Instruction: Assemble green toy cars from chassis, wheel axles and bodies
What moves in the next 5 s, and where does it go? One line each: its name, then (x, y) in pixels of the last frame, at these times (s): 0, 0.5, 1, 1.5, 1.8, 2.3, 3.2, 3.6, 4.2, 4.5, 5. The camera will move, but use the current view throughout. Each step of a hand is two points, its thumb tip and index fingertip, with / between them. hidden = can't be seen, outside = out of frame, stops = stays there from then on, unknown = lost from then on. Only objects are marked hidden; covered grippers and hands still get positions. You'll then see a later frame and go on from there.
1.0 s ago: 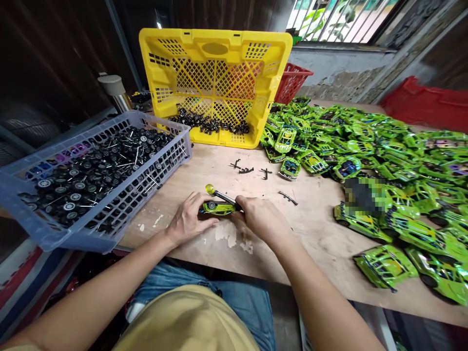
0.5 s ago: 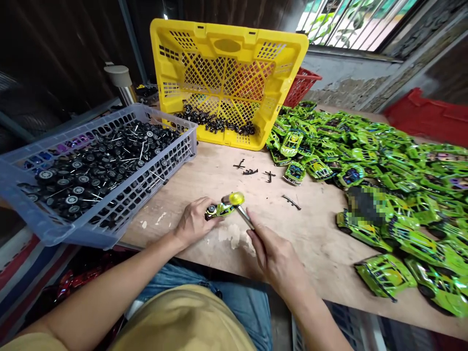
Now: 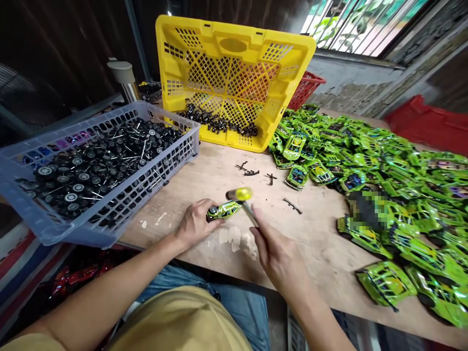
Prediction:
small yellow-faced mallet: (252, 214) (279, 209) (267, 225) stops
green toy car: (223, 211) (224, 208) (230, 209) (229, 208) (228, 220) (229, 224) (226, 221) (228, 217) (230, 217) (231, 214) (232, 212)
left hand: (223, 219)/(219, 209) (220, 218)/(220, 209) (226, 211)/(231, 205) (225, 207)/(225, 195) (223, 215)/(227, 211) (222, 223)/(227, 210) (221, 221)/(229, 208) (221, 216)/(230, 205) (227, 214)/(229, 215) (227, 211)/(231, 211) (222, 199)/(225, 199)
right hand: (251, 232)/(247, 207) (277, 224)/(277, 209) (232, 212)/(232, 205) (233, 211)/(237, 200) (227, 218)/(225, 215) (229, 224)/(227, 218) (225, 221)/(218, 217) (226, 219)/(223, 211) (231, 220)/(234, 215) (234, 219)/(236, 213) (238, 220)/(239, 212)

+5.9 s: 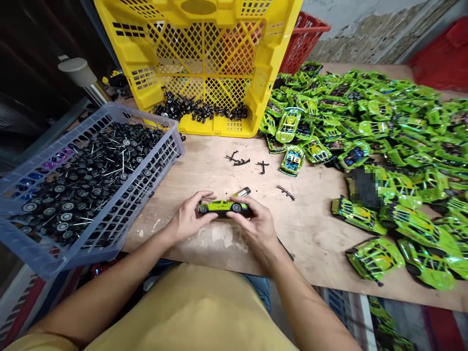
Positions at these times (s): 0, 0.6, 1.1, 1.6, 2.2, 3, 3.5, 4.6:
small yellow-faced mallet: (244, 193) (264, 205) (240, 212) (257, 202) (271, 209) (236, 183) (246, 195) (246, 195)
green toy car: (223, 207) (213, 205) (211, 204) (224, 209) (225, 202) (210, 201) (219, 196) outside
left hand: (214, 213)/(215, 199) (211, 203)/(206, 207) (213, 202)/(208, 207) (209, 212)/(212, 202) (233, 207)/(240, 210) (216, 208)/(208, 213) (217, 205)/(217, 190) (208, 200)/(212, 193)
right hand: (231, 211)/(231, 196) (269, 217)/(263, 211) (250, 222)/(246, 199) (242, 218)/(250, 196) (243, 213)/(255, 201) (233, 197)/(230, 181) (227, 204)/(229, 189) outside

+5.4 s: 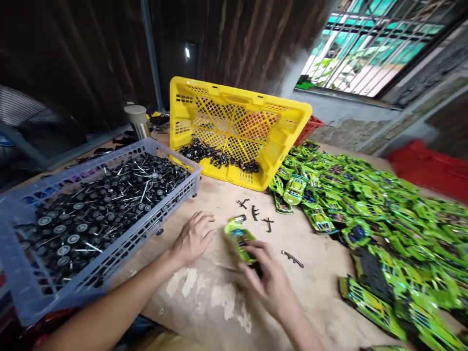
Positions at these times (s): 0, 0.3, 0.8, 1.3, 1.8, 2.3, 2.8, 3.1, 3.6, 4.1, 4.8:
green car body with blue interior: (241, 241) (236, 258) stops
wheel axle with motor: hidden hidden (207, 178) (220, 191) (284, 246) (259, 251) stops
bunch of black chassis plates: hidden hidden hidden hidden hidden hidden hidden hidden (337, 196) (330, 192) (321, 186)
green car body with dark interior: hidden hidden hidden hidden hidden hidden hidden hidden (351, 197) (332, 203) (332, 203)
left hand: (213, 231)/(217, 225) (207, 239)/(212, 236) (206, 245)/(212, 243) (205, 247)/(211, 245) (225, 258)/(229, 253) (237, 254)/(243, 247) unknown
right hand: (247, 265)/(246, 249) (258, 216)/(257, 215) (208, 184)/(204, 178) (220, 193)/(218, 193) (300, 239)/(288, 242) (330, 229)/(338, 227) (330, 210)/(316, 208) (344, 196)/(320, 194) (333, 192)/(325, 190) unknown

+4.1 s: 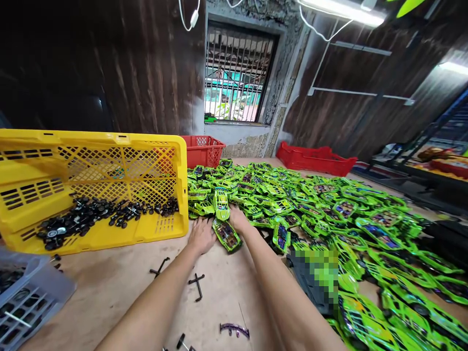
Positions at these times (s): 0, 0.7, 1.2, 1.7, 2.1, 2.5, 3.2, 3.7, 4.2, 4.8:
green toy car: (329, 349) (329, 349) (329, 349) (329, 349) (329, 349) (329, 349) (329, 349) (329, 349) (329, 349) outside
green toy car with black underside: (313, 283) (313, 283) (313, 283) (313, 283) (313, 283) (313, 283) (313, 283) (318, 289) (323, 296) (348, 312)
bunch of black chassis plates: (222, 223) (217, 220) (221, 243) (192, 324) outside stops
green car body with dark interior: (227, 235) (227, 235) (227, 235) (227, 235) (227, 235) (227, 235) (227, 235) (275, 339) (290, 275) hidden
left hand: (216, 232)/(215, 219) (222, 233)/(211, 213) (224, 255)/(214, 238) (197, 339)/(200, 319) (174, 276)/(164, 252) (202, 231)/(191, 210) unknown

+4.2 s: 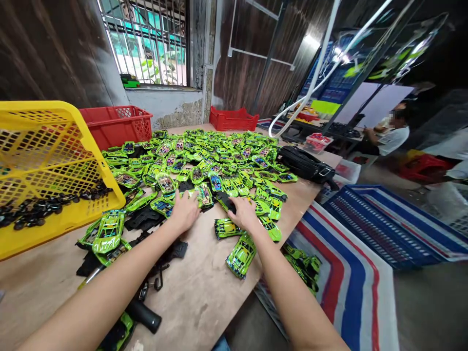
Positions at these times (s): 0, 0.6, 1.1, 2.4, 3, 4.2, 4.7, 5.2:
green toy car: (241, 254) (248, 261) (249, 252) (257, 239) hidden hidden hidden hidden
green toy car: (227, 228) (232, 225) (235, 224) (241, 223) hidden hidden hidden hidden
green toy car with black underside: (226, 202) (231, 202) (231, 202) (238, 204) (323, 239) hidden hidden hidden
bunch of green toy cars: hidden (275, 194) (275, 194) (275, 194) (275, 194) (277, 211) hidden hidden
green toy car: hidden hidden hidden hidden hidden (250, 181) (250, 181) (267, 184)
left hand: (199, 208)/(197, 206) (213, 204)/(217, 192) (196, 177)/(199, 170) (228, 206)/(239, 193) (309, 247)/(316, 231) (292, 234)/(279, 211) (308, 253)/(313, 249) (301, 234)/(301, 222)
right hand: (229, 210)/(228, 199) (223, 250)/(222, 225) (233, 233)/(229, 224) (238, 246)/(249, 216) (341, 264)/(336, 246) (290, 216)/(289, 204) (276, 194)/(279, 184) (269, 188)/(265, 188)

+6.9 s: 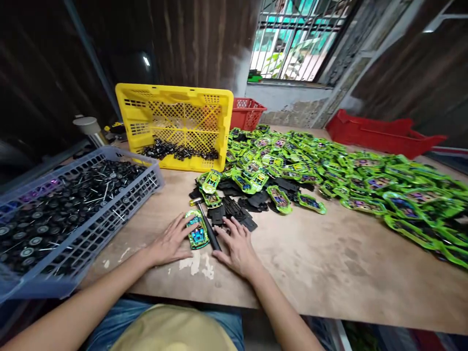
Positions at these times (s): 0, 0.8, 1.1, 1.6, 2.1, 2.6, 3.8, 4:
green car body with blue interior: (196, 229) (208, 223) (201, 211) (221, 223) (221, 224) (210, 211) (182, 210) (191, 204)
green car body: hidden hidden hidden (252, 193) (281, 211) (275, 218) (275, 218) hidden
black chassis plate: hidden hidden hidden hidden hidden hidden (227, 209) (220, 198)
left hand: (190, 253)/(199, 225) (195, 216)/(202, 210) (191, 215)/(189, 205) (205, 215)/(204, 203) (215, 219)/(213, 221) (195, 203)/(203, 199) (189, 209)/(189, 211) (194, 205)/(186, 190)
right hand: (215, 253)/(215, 228) (203, 232)/(203, 221) (207, 210)/(209, 199) (250, 196)/(253, 198) (281, 210)/(286, 214) (226, 207)/(223, 210) (232, 208)/(236, 207) (224, 200)/(230, 197)

